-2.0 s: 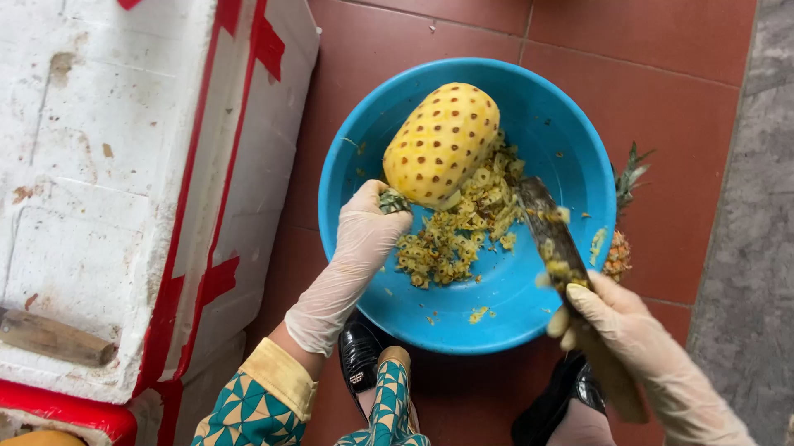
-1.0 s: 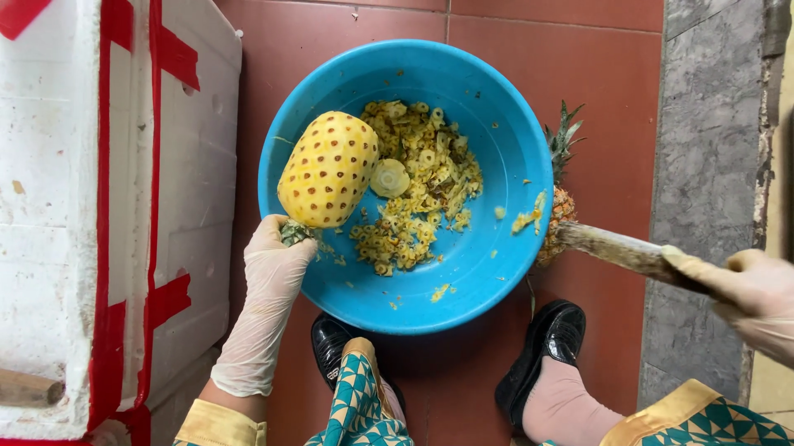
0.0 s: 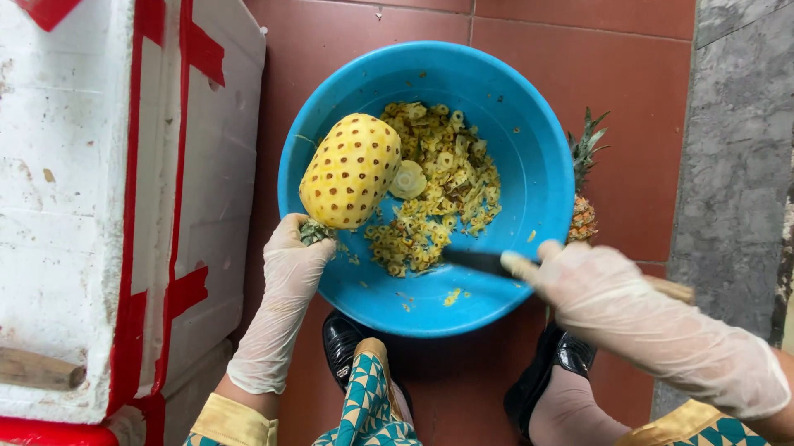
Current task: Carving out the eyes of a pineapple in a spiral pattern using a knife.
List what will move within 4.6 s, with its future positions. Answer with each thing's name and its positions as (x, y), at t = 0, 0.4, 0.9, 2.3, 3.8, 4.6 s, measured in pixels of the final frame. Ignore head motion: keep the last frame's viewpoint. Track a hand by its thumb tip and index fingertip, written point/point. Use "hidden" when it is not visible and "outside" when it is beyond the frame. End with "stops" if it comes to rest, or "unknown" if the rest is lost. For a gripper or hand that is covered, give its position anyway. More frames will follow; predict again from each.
peeled yellow pineapple: (350, 171) (349, 170) (348, 172) (497, 189) (354, 165) (343, 169)
long dark knife with wooden handle: (546, 271) (578, 249) (614, 200) (507, 182) (452, 231) (435, 236)
left hand: (331, 247)/(319, 233) (331, 246)/(319, 232) (330, 247)/(317, 234) (356, 237)/(324, 173) (275, 143)/(304, 137) (263, 141)/(290, 137)
right hand: (560, 287)/(505, 260) (541, 246)/(576, 243) (636, 206)/(578, 184) (502, 172)/(466, 169) (464, 257)/(462, 239) (441, 256)/(446, 248)

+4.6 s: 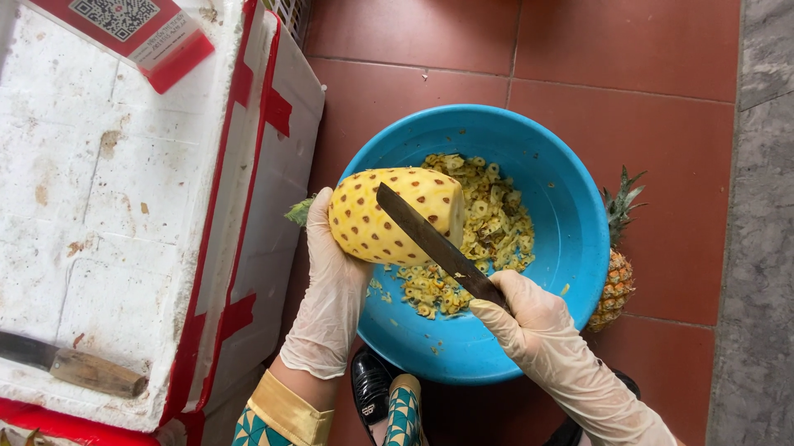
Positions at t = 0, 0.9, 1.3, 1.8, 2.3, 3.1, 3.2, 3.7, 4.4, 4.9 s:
peeled yellow pineapple: (393, 216) (407, 216) (391, 216) (399, 222) (411, 228) (398, 210) (399, 210) (399, 216) (415, 205) (423, 209)
long dark knife with wooden handle: (474, 282) (458, 250) (496, 281) (487, 280) (479, 260) (483, 282) (483, 283) (471, 276) (502, 264) (490, 250)
left hand: (329, 190)/(350, 185) (347, 172)/(360, 175) (341, 186)/(356, 184) (345, 183)/(363, 183) (356, 189)/(366, 187) (340, 180)/(367, 184) (341, 180)/(365, 185) (341, 186)/(363, 188) (361, 165)/(376, 172) (367, 166)/(380, 177)
right hand: (479, 303)/(483, 294) (460, 267)/(464, 268) (520, 288)/(477, 330) (506, 282)/(471, 327) (496, 266)/(460, 311) (491, 308)/(495, 291) (492, 309)/(496, 288) (470, 300)/(484, 287) (519, 277)/(495, 314) (507, 255)/(478, 301)

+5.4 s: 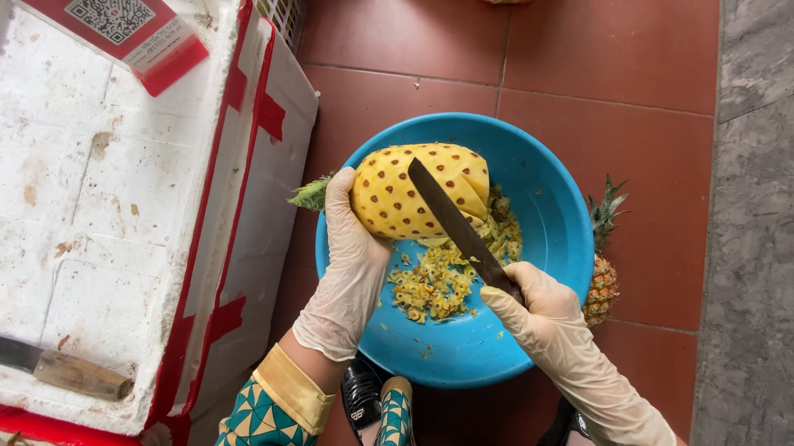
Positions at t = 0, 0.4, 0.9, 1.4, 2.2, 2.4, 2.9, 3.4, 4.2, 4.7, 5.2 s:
peeled yellow pineapple: (417, 191) (405, 184) (402, 190) (413, 194) (399, 205) (396, 204) (407, 209) (415, 215) (405, 195) (398, 197) (398, 199)
long dark knife with wooden handle: (486, 266) (477, 285) (481, 266) (463, 249) (490, 251) (485, 267) (475, 256) (471, 244) (455, 278) (462, 273) (463, 273)
left hand: (347, 172)/(359, 165) (333, 171)/(352, 168) (328, 179)/(338, 179) (344, 180)/(350, 152) (331, 187)/(340, 190) (328, 186)/(337, 190) (338, 189)/(354, 172) (342, 195)/(363, 171) (336, 180)/(338, 158) (332, 183)/(336, 187) (333, 184)/(339, 187)
right hand: (486, 290)/(496, 292) (483, 308)/(486, 301) (480, 286)/(490, 286) (455, 269)/(462, 288) (504, 267)/(469, 301) (506, 276)/(465, 319) (498, 267)/(455, 307) (491, 258)/(448, 298) (456, 296)/(455, 298) (460, 294)/(469, 295) (463, 292)/(470, 294)

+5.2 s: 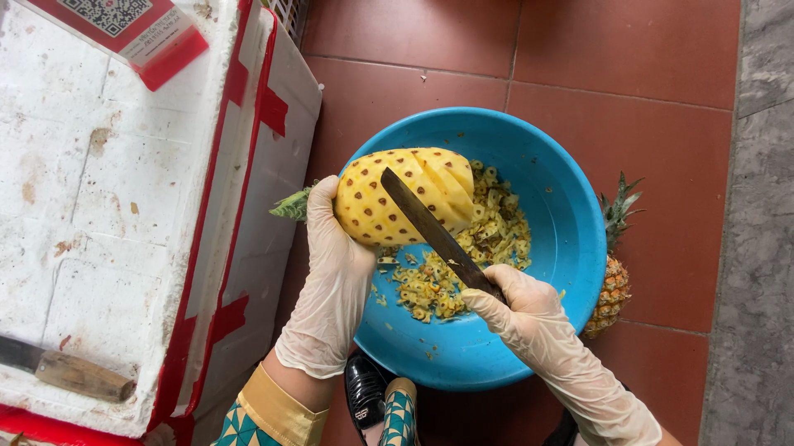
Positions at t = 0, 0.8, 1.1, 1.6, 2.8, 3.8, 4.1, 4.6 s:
peeled yellow pineapple: (402, 196) (419, 203) (433, 204) (409, 198) (429, 211) (403, 198) (408, 199) (415, 204)
long dark knife with wooden handle: (469, 273) (459, 252) (459, 233) (489, 262) (475, 251) (499, 267) (457, 280) (453, 272)
left hand: (336, 180)/(341, 183) (353, 184)/(359, 166) (368, 188)/(364, 159) (342, 179)/(356, 177) (362, 189)/(374, 171) (340, 179)/(345, 172) (344, 180)/(353, 174) (354, 184)/(363, 174)
right hand: (469, 293)/(476, 294) (458, 268)/(465, 289) (453, 248)/(452, 277) (508, 275)/(465, 308) (495, 255)/(449, 298) (504, 279)/(482, 298) (460, 301)/(461, 298) (450, 287)/(460, 296)

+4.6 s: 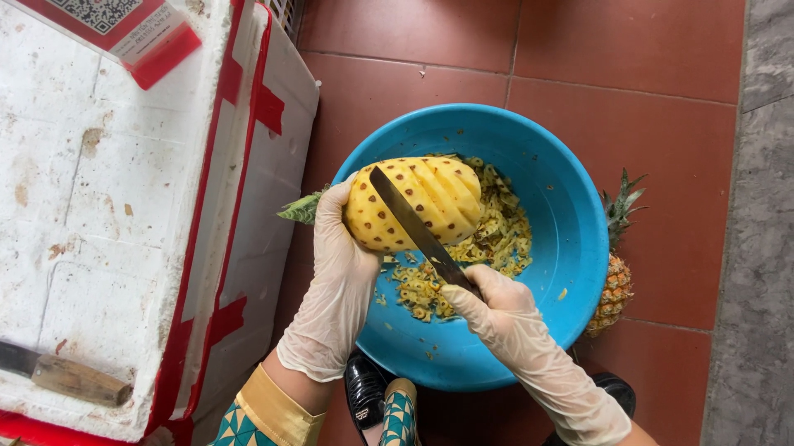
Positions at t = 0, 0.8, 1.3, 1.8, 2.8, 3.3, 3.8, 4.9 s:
peeled yellow pineapple: (412, 203) (428, 199) (416, 200) (428, 210) (421, 206) (423, 210) stops
long dark knife with wooden handle: (452, 271) (455, 262) (472, 270) (469, 261) (452, 292) (453, 284) (443, 266) (463, 273)
left hand: (349, 184)/(358, 173) (364, 179)/(367, 162) (354, 180)/(356, 177) (365, 187)/(366, 177) (360, 188)/(362, 183) (360, 196)/(364, 189) (367, 192)/(373, 177) (369, 192)/(367, 190)
right hand: (448, 287)/(458, 296) (449, 284)/(446, 287) (492, 280)/(453, 313) (486, 270)/(448, 305) (453, 314)/(461, 315) (449, 303)/(456, 291) (442, 279)/(445, 296) (474, 283)/(448, 313)

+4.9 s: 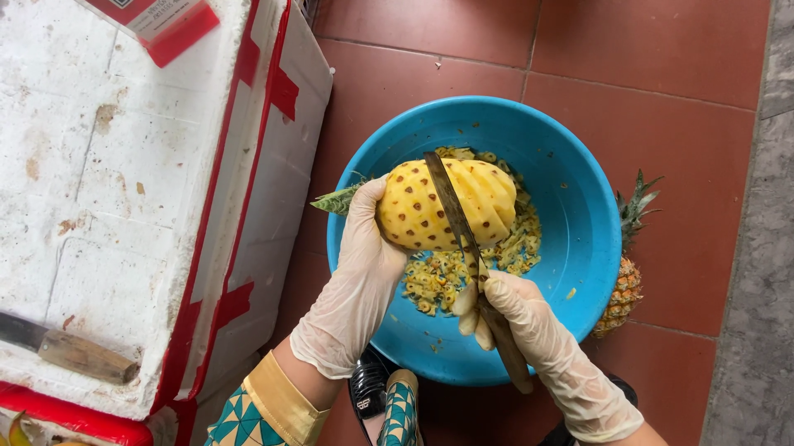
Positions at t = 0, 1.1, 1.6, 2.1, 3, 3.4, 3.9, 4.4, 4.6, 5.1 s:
peeled yellow pineapple: (444, 204) (446, 207) (447, 206) (455, 214) (459, 210) (455, 211) (460, 221) (459, 214) (455, 215) (446, 212)
long dark knife with wooden handle: (476, 268) (500, 279) (463, 281) (460, 274) (488, 271) (480, 273) (476, 260) (468, 244) (471, 241) (479, 282)
left hand: (386, 181)/(383, 179) (391, 194)/(388, 171) (388, 197)/(387, 166) (401, 207)/(402, 165) (404, 200)/(405, 156) (401, 200)/(402, 160) (411, 213)/(410, 170) (415, 214)/(418, 168) (427, 214)/(408, 156) (417, 207)/(395, 139)
right hand: (487, 278)/(458, 307) (505, 289)/(478, 300) (465, 299)/(469, 314) (466, 294)/(460, 311) (513, 284)/(456, 318) (501, 284)/(453, 318) (497, 271)/(444, 306) (492, 248)/(436, 294) (484, 240)/(451, 287) (489, 312)/(486, 320)

